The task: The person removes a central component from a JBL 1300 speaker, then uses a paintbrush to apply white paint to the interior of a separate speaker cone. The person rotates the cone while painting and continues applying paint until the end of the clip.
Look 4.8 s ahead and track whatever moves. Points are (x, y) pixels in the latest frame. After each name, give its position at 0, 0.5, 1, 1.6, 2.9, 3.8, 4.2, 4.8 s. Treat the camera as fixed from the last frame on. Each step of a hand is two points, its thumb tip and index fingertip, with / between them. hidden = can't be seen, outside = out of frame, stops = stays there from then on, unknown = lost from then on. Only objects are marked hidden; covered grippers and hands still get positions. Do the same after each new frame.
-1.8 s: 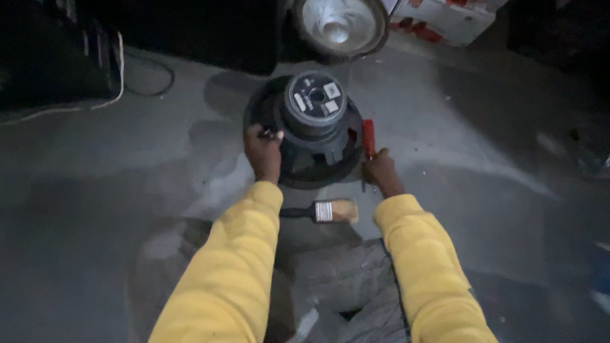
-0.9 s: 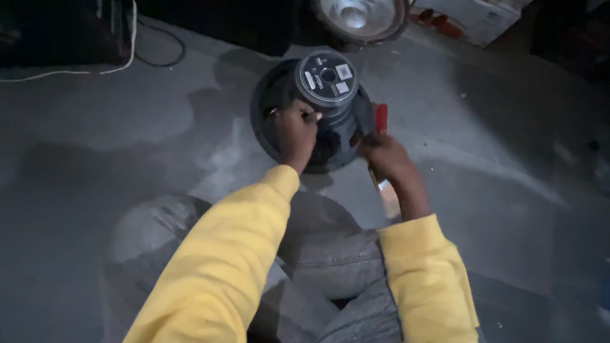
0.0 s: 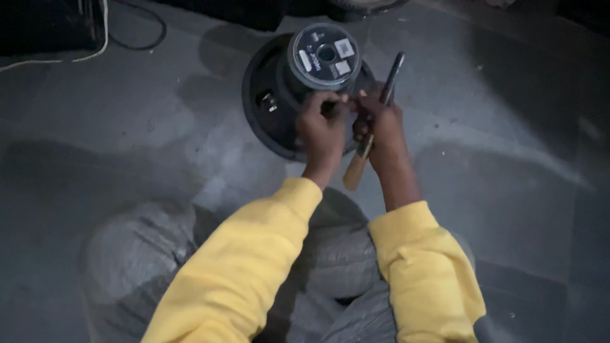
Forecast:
large black JBL speaker: (309, 93) (309, 93) (309, 93) (324, 107) (315, 64) (324, 117) (331, 117) (293, 124)
black-handled paintbrush: (375, 122) (391, 123) (396, 135) (388, 141) (417, 111) (417, 115) (429, 119) (402, 133)
left hand: (344, 99)/(340, 100) (372, 96)/(367, 93) (371, 133)/(354, 139) (343, 171)/(336, 155) (367, 37)/(326, 42) (295, 13)/(274, 55) (293, 11)/(275, 50) (334, 64)/outside
right hand: (363, 97)/(362, 105) (383, 91)/(375, 89) (373, 120)/(373, 116) (379, 115)/(382, 120) (414, 81)/(397, 75) (405, 90)/(408, 95) (410, 93)/(412, 97) (376, 116)/(387, 123)

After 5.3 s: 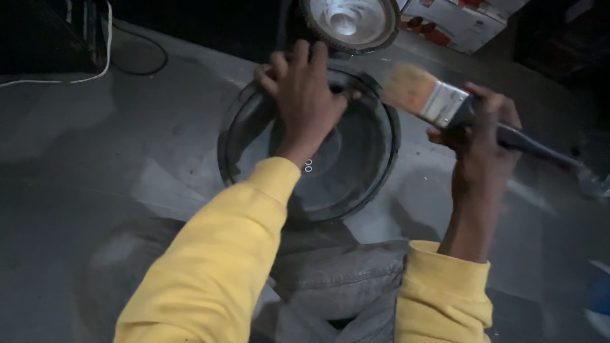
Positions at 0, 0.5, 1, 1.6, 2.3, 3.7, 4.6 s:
large black JBL speaker: (311, 148) (322, 154) (319, 147) (308, 134) (283, 113) (280, 105) (268, 104)
black-handled paintbrush: (472, 119) (444, 139) (454, 144) (447, 131) (439, 121) (433, 101) hidden
left hand: (353, 92)/(322, 50) (387, 104)/(374, 75) (384, 102)/(360, 53) (348, 78)/(310, 46) (268, 63)/(238, 23) (349, 120)/(350, 96) (350, 115)/(352, 100)
right hand: (491, 99)/(467, 95) (417, 133)/(430, 118) (442, 130)/(441, 118) (428, 122)/(430, 105) (437, 107)/(443, 94) (413, 90)/(411, 78) (442, 91)/(436, 89)

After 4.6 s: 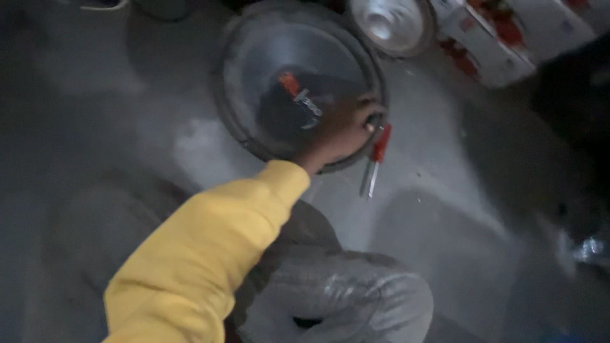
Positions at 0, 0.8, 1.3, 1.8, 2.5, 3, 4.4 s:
large black JBL speaker: (299, 88) (304, 90) (308, 88) (303, 93) (298, 88) (303, 89) (321, 83)
black-handled paintbrush: hidden (431, 150) (423, 153) (402, 159) (464, 145) (437, 107) (495, 122)
left hand: (379, 124)/(386, 110) (374, 137)/(384, 103) (380, 132)/(390, 107) (373, 129)/(387, 108) (365, 116)/(376, 111) (371, 110)/(375, 109) (379, 118)/(373, 113)
right hand: (487, 128)/(479, 124) (428, 139)/(421, 138) (418, 131)/(413, 126) (394, 144)/(397, 129) (469, 123)/(452, 129) (415, 93)/(410, 101) (493, 83)/(481, 101)

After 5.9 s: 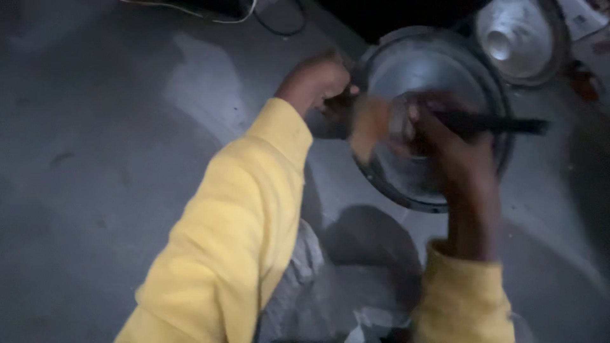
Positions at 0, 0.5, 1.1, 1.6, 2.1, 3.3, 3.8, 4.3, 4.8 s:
large black JBL speaker: (429, 119) (419, 118) (424, 122) (419, 120) (419, 118) (407, 120) (355, 110) (265, 50) (274, 51)
black-handled paintbrush: (438, 124) (509, 41) (431, 29) (427, 46) (445, 42) (527, 67) (554, 217) (570, 218) (558, 206)
small speaker with white cone: (517, 40) (517, 40) (517, 40) (517, 40) (517, 40) (517, 40) (517, 40) (517, 40) (543, 67)
left hand: (349, 82)/(351, 84) (360, 92)/(347, 72) (356, 87)/(351, 75) (358, 92)/(344, 77) (350, 76)/(353, 71) (353, 73)/(340, 76) (302, 48)/(290, 58) (298, 27)/(286, 12) (512, 101)/(523, 89)
right hand: (420, 110)/(420, 100) (516, 57)/(517, 39) (437, 9)/(443, 12) (438, 31)/(431, 28) (442, 30)/(432, 37) (493, 88)/(515, 62) (558, 204)/(556, 203) (558, 212)/(555, 196) (538, 198)/(548, 198)

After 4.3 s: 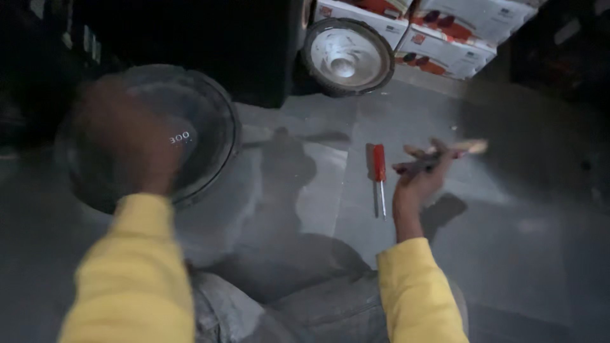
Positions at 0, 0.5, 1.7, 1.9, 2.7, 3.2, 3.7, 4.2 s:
black-handled paintbrush: (440, 157) (449, 145) (490, 120) (469, 121) (476, 133) (484, 120) (429, 130) (363, 145)
small speaker with white cone: (347, 57) (369, 54) (322, 124) (319, 123) (352, 156) (343, 160) (328, 151) (331, 148)
left hand: (155, 120)/(141, 112) (369, 85)/(371, 73) (306, 86)/(293, 89) (297, 91)/(280, 96) (366, 148)/(365, 137) (300, 161)/(315, 150) (278, 127)/(278, 117) (282, 120)/(283, 108)
right hand: (430, 157)/(424, 145) (433, 146)/(439, 143) (486, 108)/(484, 90) (467, 109)/(467, 91) (499, 124)/(474, 116) (495, 128)/(490, 103) (421, 128)/(430, 109) (357, 141)/(353, 134)

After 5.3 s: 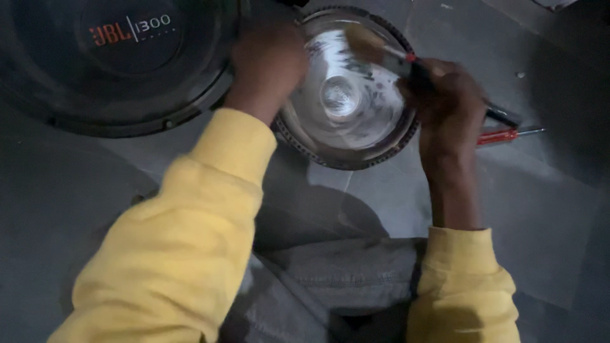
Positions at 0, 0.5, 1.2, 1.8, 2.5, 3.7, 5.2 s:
black-handled paintbrush: (429, 78) (398, 83) (424, 71) (417, 55) (357, 91) (455, 46) outside
small speaker with white cone: (343, 90) (349, 79) (353, 86) (352, 82) stops
left hand: (294, 43)/(292, 40) (292, 39)/(289, 25) (295, 39)/(296, 19) (284, 38)/(279, 37) (289, 34)/(281, 28) (319, 47)/(322, 19) (345, 103)/(331, 41)
right hand: (430, 79)/(414, 69) (400, 79)/(388, 69) (432, 62)/(418, 48) (410, 58)/(408, 42) (385, 73)/(375, 73) (466, 44)/(465, 36) outside

